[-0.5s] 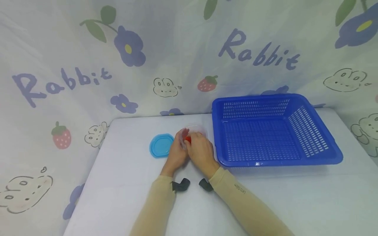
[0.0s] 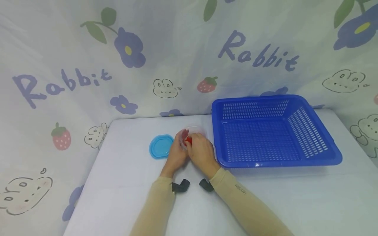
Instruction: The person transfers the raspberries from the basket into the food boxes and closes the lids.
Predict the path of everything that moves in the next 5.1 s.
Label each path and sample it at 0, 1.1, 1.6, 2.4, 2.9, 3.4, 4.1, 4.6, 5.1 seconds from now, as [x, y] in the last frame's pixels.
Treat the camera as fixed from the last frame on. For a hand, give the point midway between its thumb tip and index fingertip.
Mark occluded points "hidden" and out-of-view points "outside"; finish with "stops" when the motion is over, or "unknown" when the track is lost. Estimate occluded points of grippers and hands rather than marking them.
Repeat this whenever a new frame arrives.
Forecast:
light blue plastic lid: [161, 147] [161, 147] [161, 147] [161, 147] [161, 147] [162, 147] [160, 146] [159, 141] [167, 137]
left hand: [182, 139] [180, 137] [168, 137] [136, 138] [139, 142] [141, 143] [140, 142] [139, 136] [146, 133]
right hand: [182, 141] [180, 140] [177, 141] [164, 159] [164, 157] [162, 155] [160, 153] [162, 147] [169, 139]

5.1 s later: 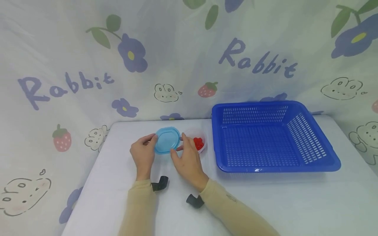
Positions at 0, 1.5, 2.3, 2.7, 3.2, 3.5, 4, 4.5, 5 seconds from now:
light blue plastic lid: [167, 140] [188, 139] [192, 139] stops
left hand: [147, 135] [171, 134] [176, 134] [177, 134] [180, 134] [180, 134] [181, 134] [180, 134] [175, 132]
right hand: [169, 142] [192, 135] [193, 137] [193, 136] [191, 135] [191, 135] [192, 135] [191, 135] [187, 136]

